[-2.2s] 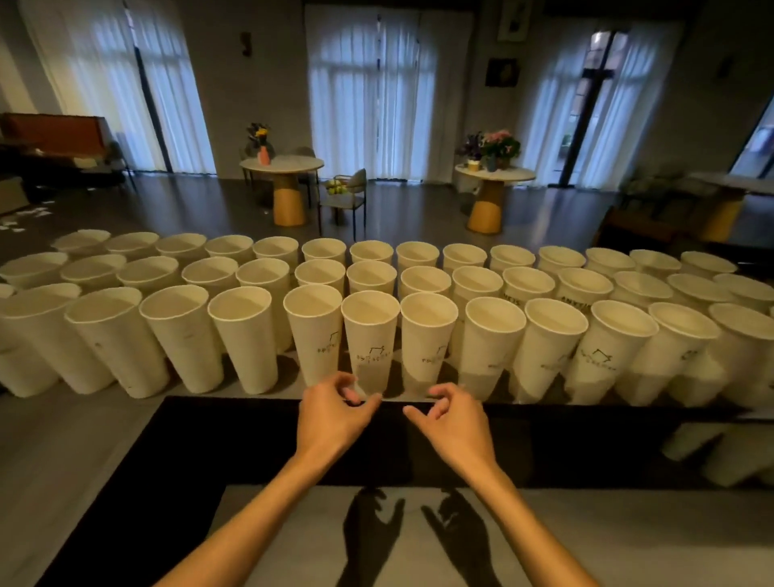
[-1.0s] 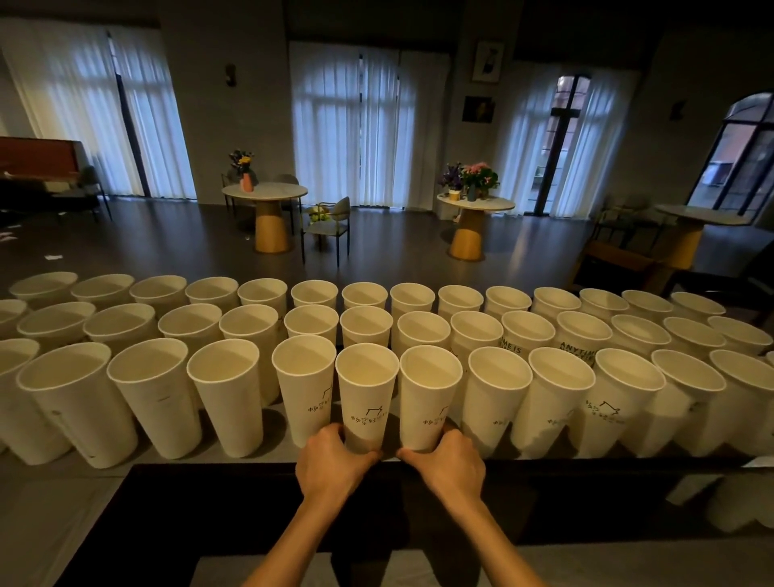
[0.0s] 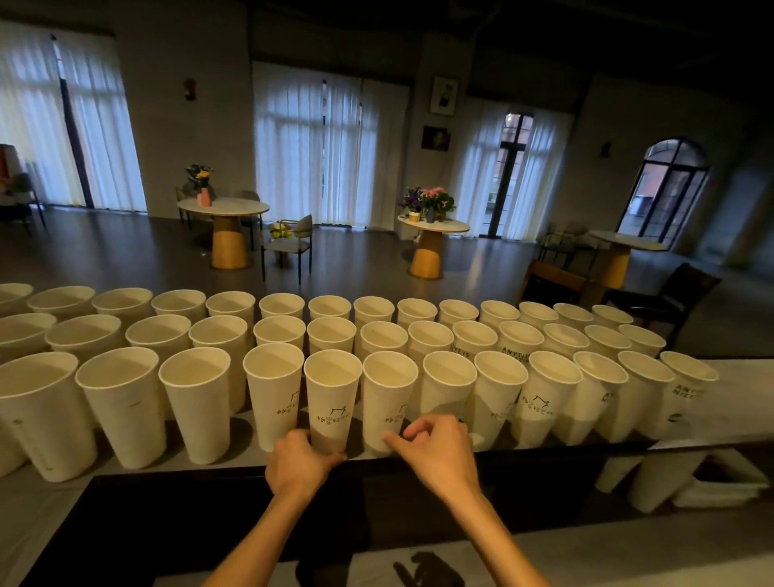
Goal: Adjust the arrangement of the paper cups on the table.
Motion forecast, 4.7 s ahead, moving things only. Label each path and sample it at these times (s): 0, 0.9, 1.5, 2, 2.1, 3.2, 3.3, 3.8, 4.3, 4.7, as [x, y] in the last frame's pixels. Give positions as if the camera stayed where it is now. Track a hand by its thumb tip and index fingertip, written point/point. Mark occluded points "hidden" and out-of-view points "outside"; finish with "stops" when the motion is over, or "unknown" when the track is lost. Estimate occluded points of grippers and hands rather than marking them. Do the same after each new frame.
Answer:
white paper cup: [276, 395] [276, 395] [276, 395] [276, 395] [276, 395] [276, 395] [276, 395] [273, 399] [271, 405] [261, 402]
left hand: [346, 456]/[318, 439] [341, 447]/[312, 428] [340, 448]/[311, 427] [340, 457]/[314, 435] [338, 461]/[310, 437] [216, 459]/[181, 436] [217, 458]/[185, 434] [220, 452]/[196, 439] [218, 463]/[193, 451] [191, 467]/[179, 468]
right hand: [385, 434]/[404, 442] [360, 345]/[383, 322] [358, 341]/[380, 319] [360, 322]/[380, 293] [351, 313]/[371, 282] [233, 456]/[283, 443] [235, 453]/[281, 440] [235, 447]/[281, 430] [240, 461]/[276, 449] [225, 463]/[243, 478]

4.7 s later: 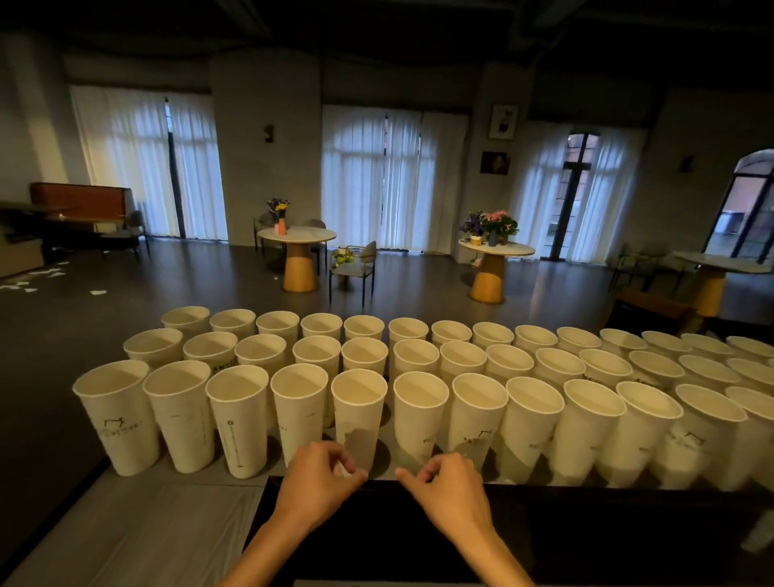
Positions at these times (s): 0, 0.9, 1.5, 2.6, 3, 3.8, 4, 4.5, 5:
left hand: [368, 474]/[358, 473] [369, 355]/[370, 351] [282, 316]/[285, 314] [262, 470]/[239, 453] [262, 476]/[241, 457] [236, 332]/[233, 338] [205, 334]/[203, 336] [167, 343]/[165, 342] [127, 348]/[128, 349]
right hand: [398, 473]/[414, 488] [402, 361]/[410, 370] [343, 331]/[350, 330] [276, 463]/[310, 448] [278, 467]/[309, 448] [278, 338]/[285, 349] [285, 353]/[294, 355] [291, 353]/[292, 359] [276, 351]/[286, 352]

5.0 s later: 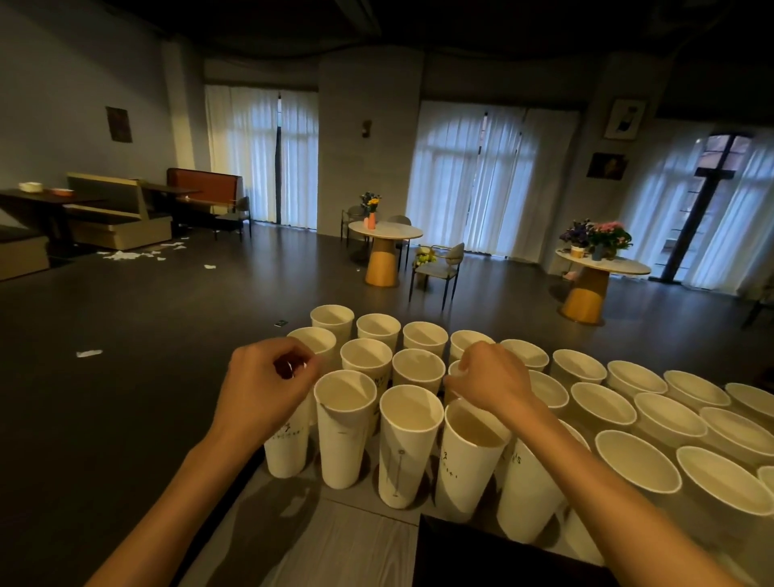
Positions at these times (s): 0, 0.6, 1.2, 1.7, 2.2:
white paper cup with cat logo: [287, 442] [287, 442] [274, 416] stops
left hand: [319, 359]/[320, 360] [281, 467]/[235, 414] [312, 472]/[269, 432] [302, 474]/[268, 437] [300, 485]/[270, 442]
right hand: [447, 376]/[459, 380] [304, 504]/[320, 512] [304, 472]/[338, 466] [317, 476]/[337, 470] [315, 484]/[337, 475]

